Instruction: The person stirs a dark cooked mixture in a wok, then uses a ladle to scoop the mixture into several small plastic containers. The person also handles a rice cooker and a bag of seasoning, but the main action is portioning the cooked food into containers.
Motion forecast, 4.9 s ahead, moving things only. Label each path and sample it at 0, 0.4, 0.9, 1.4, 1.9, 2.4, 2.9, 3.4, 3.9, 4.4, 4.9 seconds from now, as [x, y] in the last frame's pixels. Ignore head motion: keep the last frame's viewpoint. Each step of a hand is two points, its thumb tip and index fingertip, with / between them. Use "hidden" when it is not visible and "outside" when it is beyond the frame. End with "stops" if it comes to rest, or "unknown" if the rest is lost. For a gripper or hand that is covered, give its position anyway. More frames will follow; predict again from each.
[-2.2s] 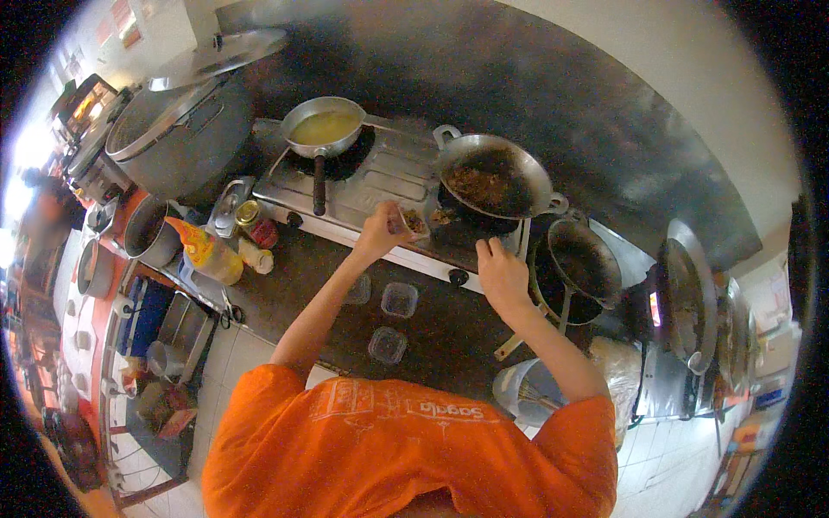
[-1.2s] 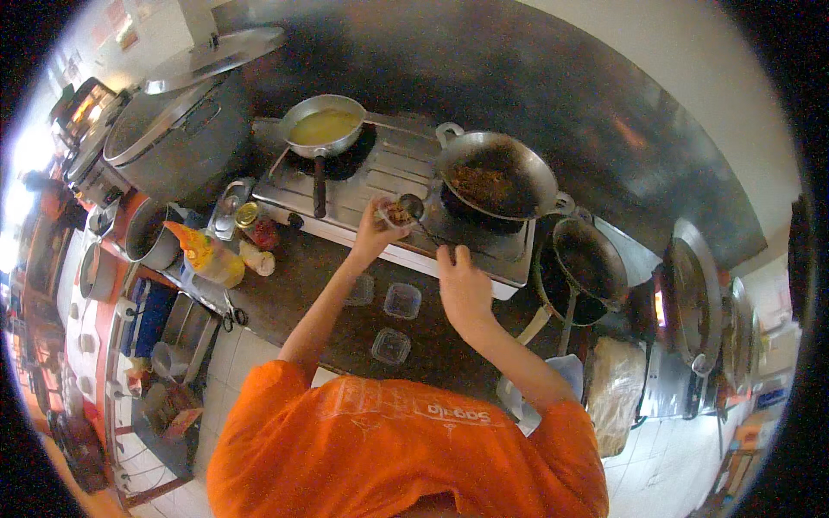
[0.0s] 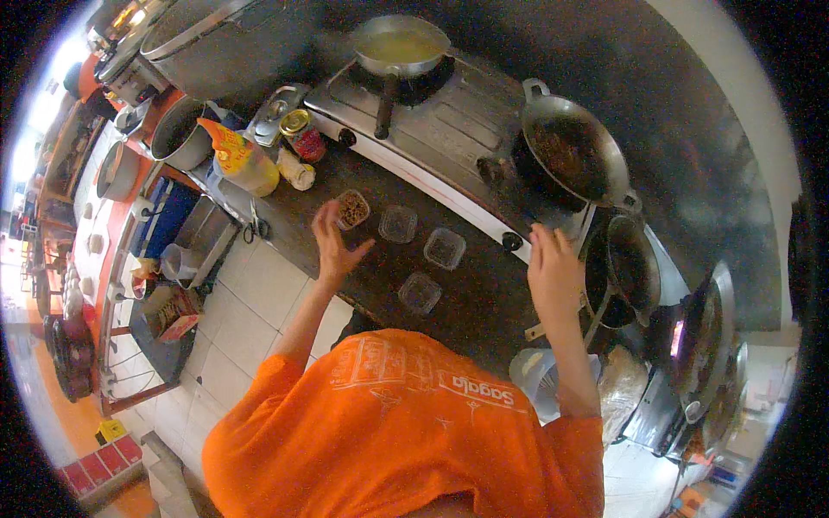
small clear plastic container: [444, 249] [451, 251] [483, 159] [507, 148] [511, 141] [513, 148] [510, 152] [515, 152] stops
small dark metal ladle: [517, 202] [604, 160] [596, 158] [567, 161] [560, 161] [562, 163] [576, 164] [564, 166] [567, 157] [569, 167] [561, 173]
left hand: [369, 241]/[343, 208] [436, 271]/[443, 250] [472, 179]/[472, 160] [493, 163]/[495, 124] [511, 158]/[504, 119] [506, 160]/[494, 125] [505, 163]/[495, 130] [507, 160]/[500, 130] [505, 160]/[497, 127] [508, 164]/[502, 131] [507, 168]/[502, 136]
right hand: [537, 240]/[538, 228] [631, 175]/[629, 177] [618, 176]/[614, 169] [585, 179]/[583, 177] [581, 176]/[578, 174] [582, 192]/[580, 175] [607, 189]/[607, 179] [585, 188]/[582, 183] [592, 180]/[590, 175] [599, 191]/[598, 185] [585, 196]/[584, 194]

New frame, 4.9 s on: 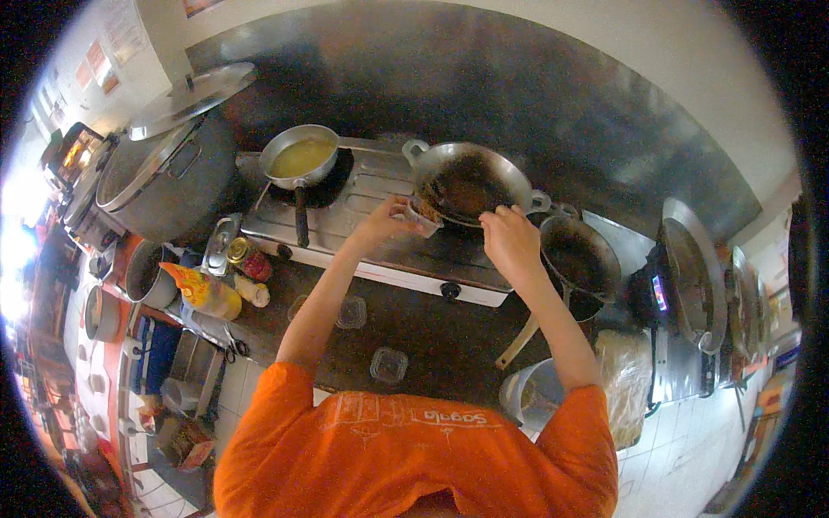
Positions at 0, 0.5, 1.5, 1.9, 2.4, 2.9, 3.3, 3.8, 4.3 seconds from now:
small clear plastic container: [298, 308] [298, 308] [298, 308] [298, 308] [298, 308] [301, 313] [317, 294] [403, 207] [389, 215]
small clear plastic container: [421, 218] [424, 221] [420, 224] [400, 252] [406, 317] stops
small dark metal ladle: [460, 214] [464, 218] [458, 219] [437, 275] [488, 195] [465, 204] [464, 201] [463, 197] [451, 211]
left hand: [419, 229]/[410, 203] [419, 230]/[410, 204] [422, 240]/[410, 208] [408, 270]/[393, 237] [408, 334]/[404, 301] [321, 334]/[284, 306] [340, 305]/[311, 280] [417, 219]/[395, 187] [404, 226]/[380, 192]
right hand: [489, 223]/[488, 222] [496, 227]/[495, 225] [488, 245]/[481, 232] [466, 281]/[457, 268] [504, 204]/[503, 199] [481, 212]/[477, 208] [483, 207]/[480, 202] [486, 202]/[484, 200] [486, 221]/[481, 217]

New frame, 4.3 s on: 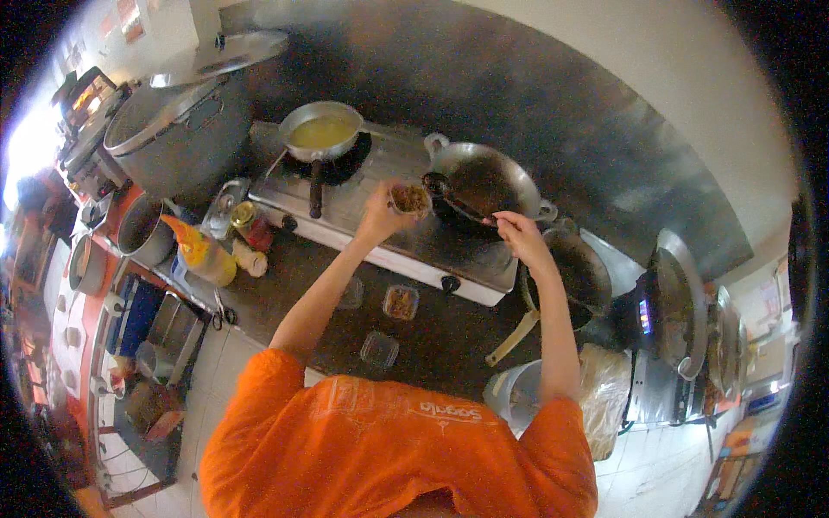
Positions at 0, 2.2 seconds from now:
small clear plastic container: [408, 199] [322, 305]
left hand: [415, 214]/[396, 178] [345, 317]/[321, 294]
right hand: [497, 220]/[492, 217] [357, 307]/[348, 272]

